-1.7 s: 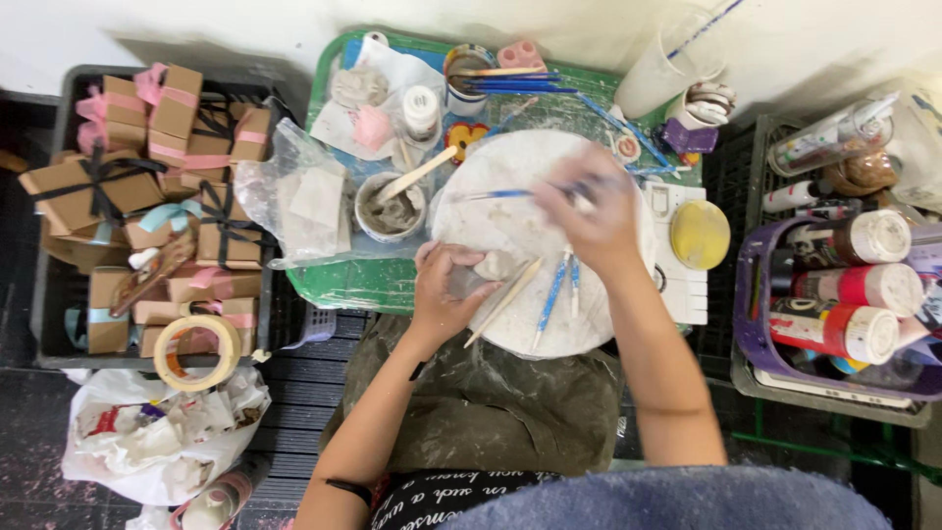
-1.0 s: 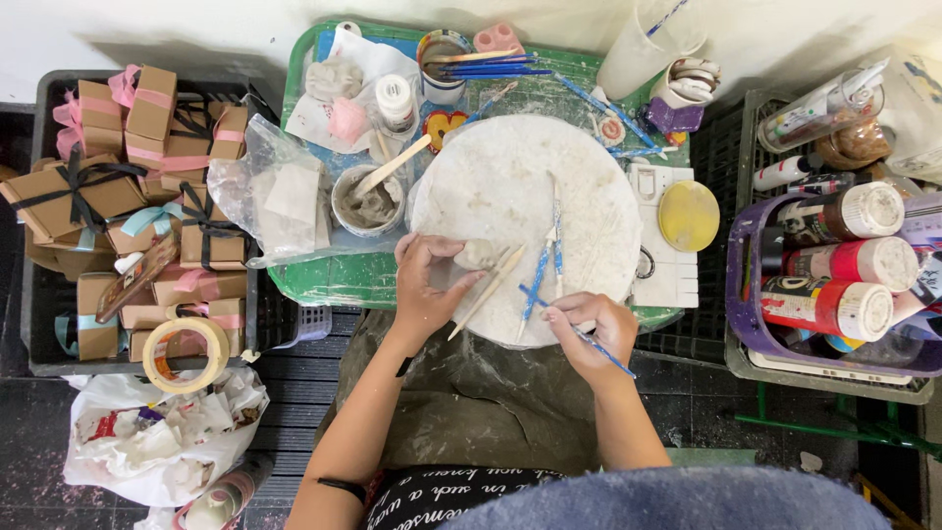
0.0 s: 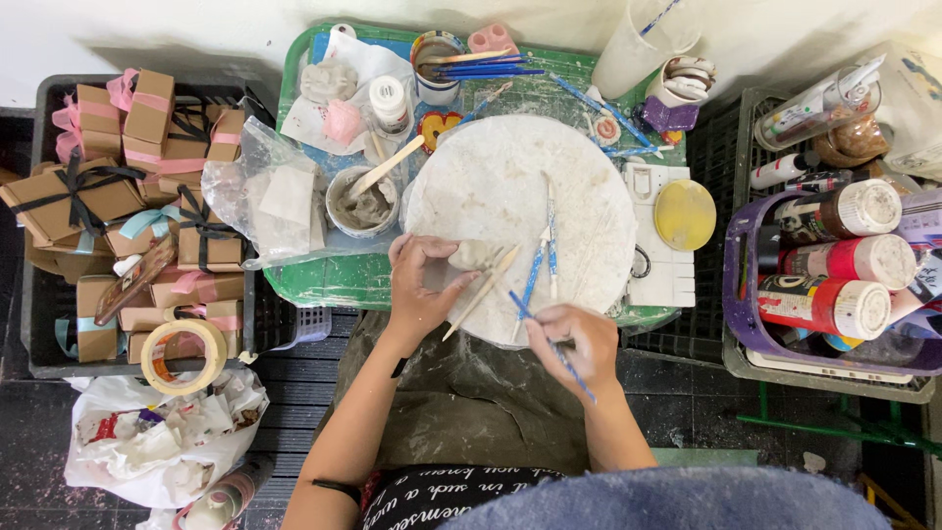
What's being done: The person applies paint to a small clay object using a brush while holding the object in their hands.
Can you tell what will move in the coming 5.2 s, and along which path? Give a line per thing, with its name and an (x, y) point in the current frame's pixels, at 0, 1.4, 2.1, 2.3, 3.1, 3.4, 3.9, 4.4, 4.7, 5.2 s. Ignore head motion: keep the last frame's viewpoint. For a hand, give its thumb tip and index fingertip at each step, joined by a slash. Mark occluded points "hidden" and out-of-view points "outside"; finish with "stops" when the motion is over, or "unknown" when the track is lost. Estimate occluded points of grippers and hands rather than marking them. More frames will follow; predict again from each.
long blue paintbrush: (545, 337) (557, 306) (570, 285) (556, 288) (563, 273) (540, 286) (543, 324) (577, 280) (578, 265) (589, 267)
right hand: (528, 318)/(549, 332) (557, 297)/(542, 296) (560, 274)/(551, 276) (539, 279)/(531, 278) (548, 263)/(542, 267) (526, 273)/(520, 271) (523, 306)/(518, 305) (574, 273)/(556, 274) (583, 260)/(563, 265) (595, 264)/(574, 263)

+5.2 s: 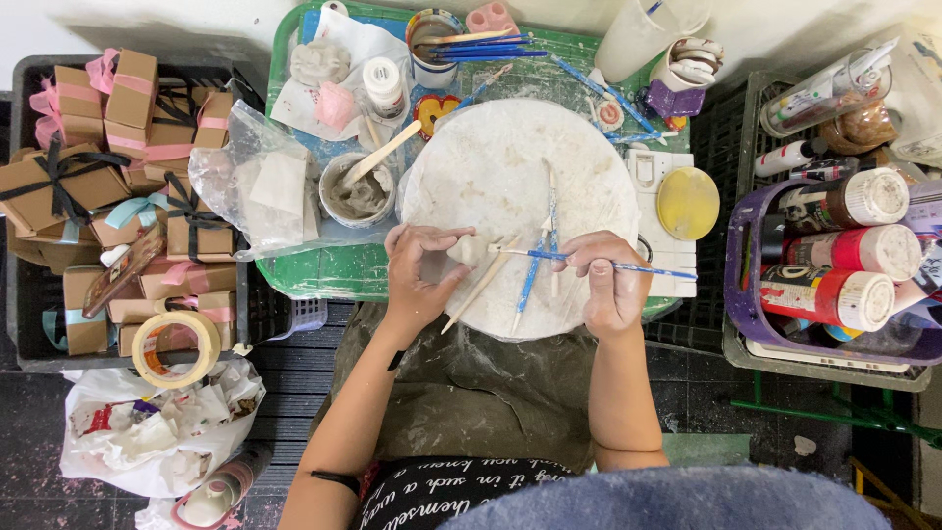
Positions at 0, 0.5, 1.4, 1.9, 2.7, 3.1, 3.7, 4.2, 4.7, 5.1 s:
long blue paintbrush: (592, 262) (608, 277) (558, 312) (559, 314) (550, 313) (583, 291) (586, 293) (584, 299) (574, 308) (650, 279)
small gray clay figure: (468, 249) (465, 245) (456, 260) (457, 260) (459, 261) (459, 259) (458, 261) (462, 262) (464, 263) (446, 255)
left hand: (470, 268)/(449, 244) (468, 265)/(441, 243) (463, 269)/(440, 251) (464, 271)/(440, 252) (463, 274)/(441, 253) (464, 274)/(442, 251) (465, 274)/(442, 253) (466, 273)/(445, 253) (466, 275)/(446, 254) (450, 271)/(430, 247)
right hand: (599, 260)/(577, 258) (603, 270)/(594, 266) (531, 302)/(543, 295) (532, 306)/(542, 298) (527, 303)/(530, 297) (573, 286)/(569, 274) (573, 289)/(562, 280) (572, 296)/(560, 284) (562, 303)/(555, 294) (654, 285)/(651, 270)

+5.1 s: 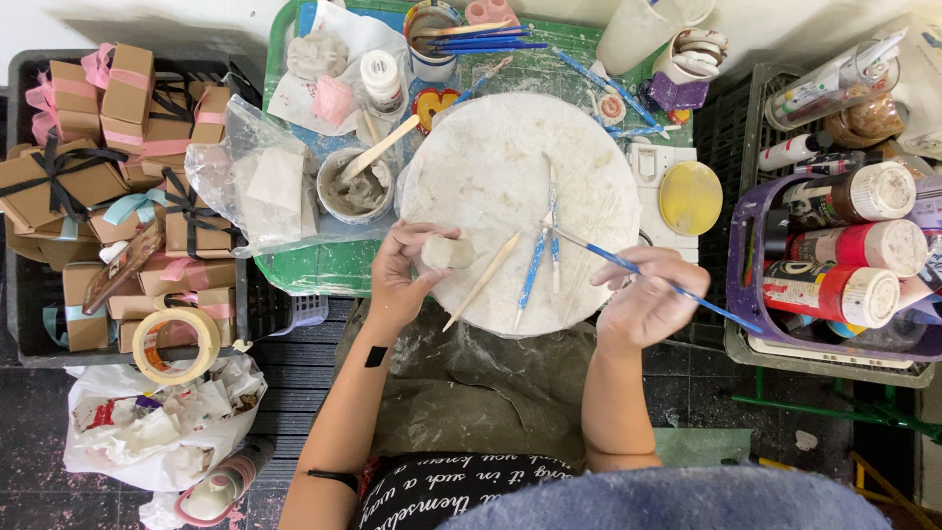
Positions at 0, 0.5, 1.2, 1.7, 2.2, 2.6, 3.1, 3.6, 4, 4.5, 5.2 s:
long blue paintbrush: (652, 277) (561, 296) (577, 296) (605, 299) (591, 291) (537, 317) (510, 328) (519, 331) (605, 271) (614, 255) (604, 247)
small gray clay figure: (446, 252) (443, 252) (448, 257) (446, 254) (433, 241) (425, 235) (423, 235) (424, 236) (462, 214) (477, 216) (454, 215)
left hand: (450, 267)/(430, 244) (451, 269)/(428, 244) (452, 272)/(435, 248) (449, 269)/(432, 244) (446, 263)/(417, 242) (430, 254)/(407, 240) (431, 252)/(406, 240) (433, 253)/(407, 242) (473, 239)/(440, 221) (476, 239)/(459, 207) (447, 238)/(442, 199)
right hand: (657, 283)/(654, 267) (538, 287)/(550, 280) (555, 287)/(562, 277) (596, 296)/(594, 280) (570, 281)/(582, 277) (514, 294)/(535, 305) (494, 311)/(506, 315) (505, 308)/(504, 313) (591, 259)/(605, 257) (603, 247)/(612, 240) (598, 242)/(603, 234)

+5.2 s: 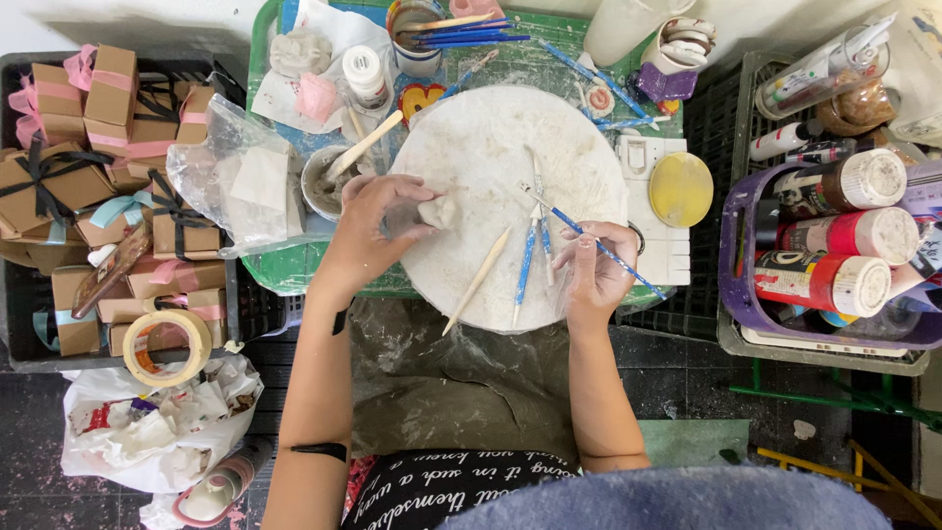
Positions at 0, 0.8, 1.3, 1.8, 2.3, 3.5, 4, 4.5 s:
long blue paintbrush: (592, 241) (596, 237) (607, 232) (600, 267) (557, 313) (524, 341) (506, 335) (521, 339)
small gray clay figure: (439, 212) (440, 217) (441, 225) (443, 233) (462, 256) (467, 257) stops
left hand: (432, 236)/(426, 196) (453, 248)/(413, 201) (439, 249)/(405, 218) (451, 266)/(407, 209) (423, 284)/(445, 249) (434, 287)/(449, 249) stops
right hand: (585, 236)/(590, 229) (586, 230)/(592, 222) (598, 223)/(604, 218) (584, 258)/(591, 255) (538, 308)/(546, 306) (510, 326)/(513, 323) (502, 327)/(493, 322) (512, 327)/(506, 325)

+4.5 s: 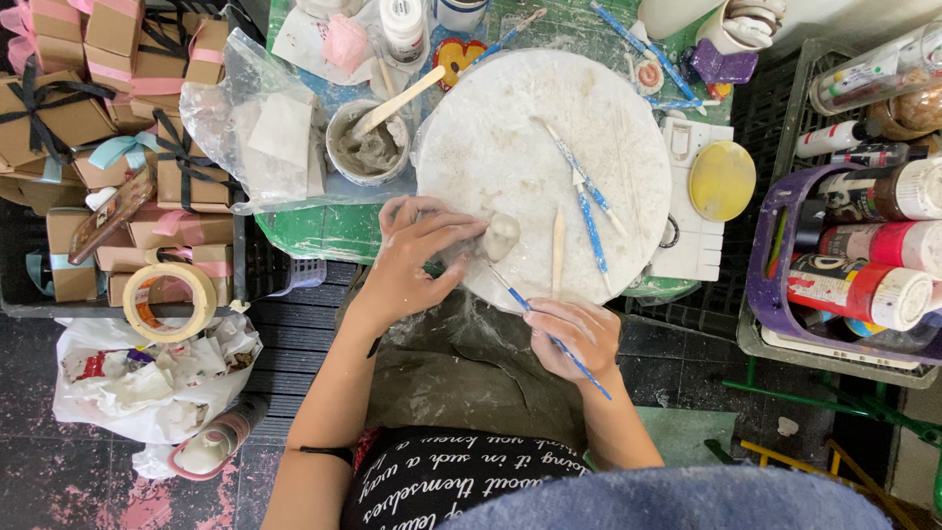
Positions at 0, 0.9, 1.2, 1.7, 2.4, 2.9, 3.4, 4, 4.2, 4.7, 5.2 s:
long blue paintbrush: (546, 328) (547, 333) (540, 332) (538, 329) (545, 333) (544, 332) (548, 326) (551, 331) (571, 342) (574, 335) (567, 332)
left hand: (462, 266)/(482, 228) (461, 270)/(483, 230) (461, 269)/(485, 232) (460, 269)/(484, 232) (477, 252)/(490, 232) (480, 260)/(487, 235) (481, 261)/(488, 244) (469, 258)/(488, 241) (473, 257)/(488, 241) (460, 255)/(487, 242) (458, 258)/(486, 241)
right hand: (536, 314)/(533, 313) (536, 316)/(529, 308) (533, 320)/(524, 313) (535, 318)/(526, 310) (541, 318)/(532, 316) (539, 319)/(531, 317) (535, 312)/(532, 307) (538, 316)/(535, 310) (556, 323)/(554, 318) (562, 323)/(561, 322) (560, 320)/(547, 312)

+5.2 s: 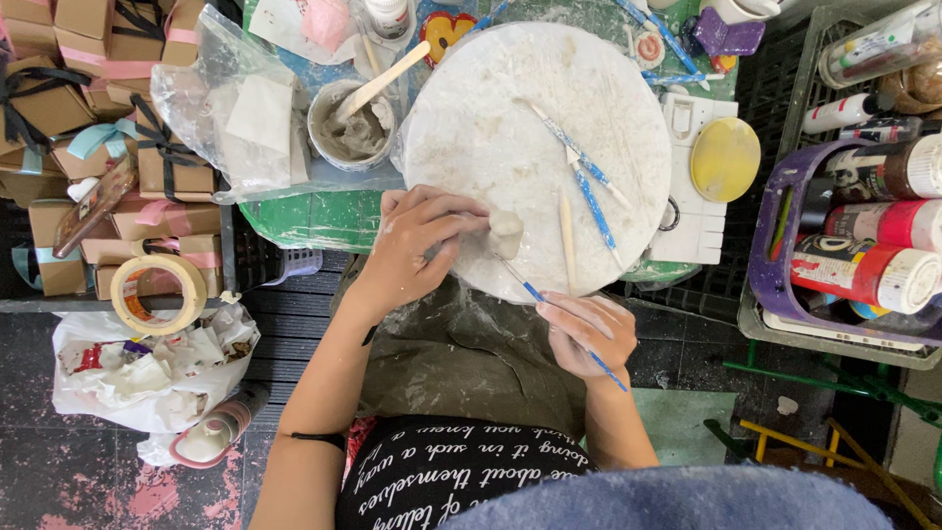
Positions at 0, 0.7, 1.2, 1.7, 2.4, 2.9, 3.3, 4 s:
long blue paintbrush: (564, 322) (600, 314) (565, 328) (568, 333) (574, 333) (578, 339) (569, 342) (567, 341)
left hand: (451, 248)/(479, 229) (467, 255)/(479, 228) (497, 264)/(488, 231) stops
right hand: (557, 310)/(543, 302) (598, 317)/(597, 303) (562, 318)/(563, 314) (568, 320)/(562, 318) (573, 321)/(566, 316) (577, 330)/(569, 324) (567, 330)/(556, 323) (562, 332)/(550, 323)

